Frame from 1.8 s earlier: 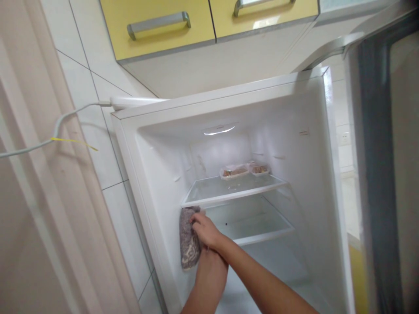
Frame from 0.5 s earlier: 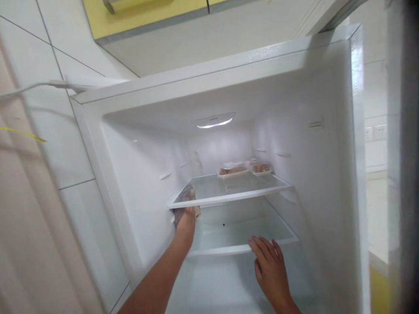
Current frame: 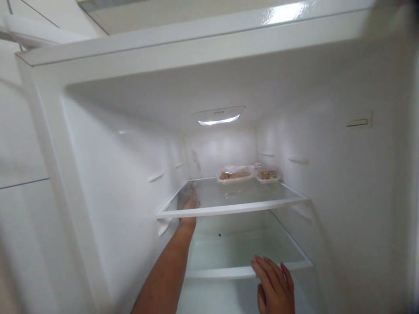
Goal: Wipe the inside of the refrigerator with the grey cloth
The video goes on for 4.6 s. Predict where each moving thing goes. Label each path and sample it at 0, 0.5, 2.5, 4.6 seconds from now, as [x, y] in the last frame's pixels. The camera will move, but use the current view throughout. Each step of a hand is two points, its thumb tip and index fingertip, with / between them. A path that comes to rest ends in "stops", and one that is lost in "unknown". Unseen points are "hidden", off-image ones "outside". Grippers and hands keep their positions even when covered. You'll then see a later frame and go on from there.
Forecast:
grey patterned cloth: hidden hidden [173, 231] [188, 230]

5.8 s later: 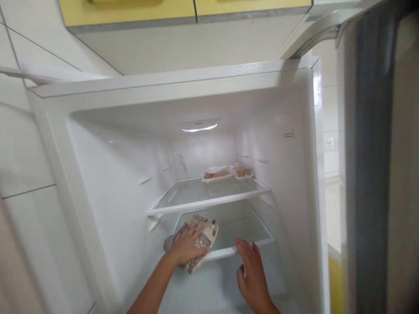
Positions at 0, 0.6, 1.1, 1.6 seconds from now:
grey patterned cloth: [194, 241] [248, 244] [179, 227] [181, 199]
left hand: [211, 249]/[203, 228] [250, 217]/[253, 216] [162, 227]/[165, 216] [162, 200]/[176, 188]
right hand: [247, 268]/[235, 245] [242, 203]/[236, 189] [231, 186]/[231, 189] [231, 185]/[231, 190]

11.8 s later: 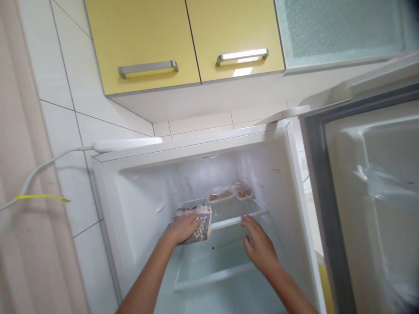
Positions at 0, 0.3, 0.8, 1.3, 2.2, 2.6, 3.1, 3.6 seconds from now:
grey patterned cloth: [194, 223] [222, 228] [251, 222] [215, 227] [246, 214] [250, 216] [265, 223] [271, 199]
left hand: [199, 221]/[199, 216] [231, 225]/[229, 213] [231, 219]/[237, 209] [185, 245]/[189, 228] stops
right hand: [249, 237]/[239, 226] [249, 229]/[243, 213] [237, 216]/[236, 208] [201, 234]/[201, 221] [238, 233]/[238, 206] [252, 230]/[241, 213] [264, 227]/[275, 206] [265, 217]/[257, 198]

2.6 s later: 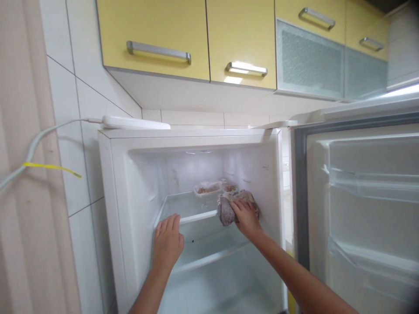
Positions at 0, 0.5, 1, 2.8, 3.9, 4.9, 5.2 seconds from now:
grey patterned cloth: [237, 207] [254, 209] [255, 192] [232, 172] [249, 172] [242, 164] [233, 165]
right hand: [238, 219]/[229, 205] [253, 212]/[262, 196] [249, 207]/[243, 192] [228, 178]/[229, 176] [242, 185]/[238, 177] [233, 168]/[232, 164] [226, 168]/[225, 166]

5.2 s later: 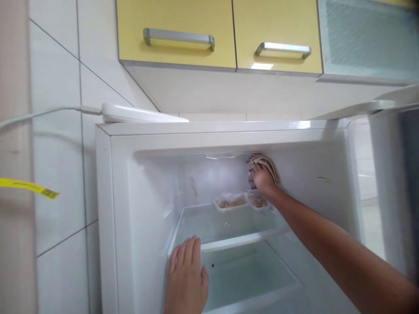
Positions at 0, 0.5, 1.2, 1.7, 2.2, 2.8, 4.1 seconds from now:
grey patterned cloth: [263, 172] [256, 174] [289, 173] [258, 169] [263, 183] [293, 204] [269, 224]
right hand: [255, 176]/[253, 173] [251, 175]/[248, 172] [281, 175]/[276, 165] [246, 172]/[246, 169] [251, 186]/[252, 183] [295, 217]/[282, 202] [276, 240]/[265, 223]

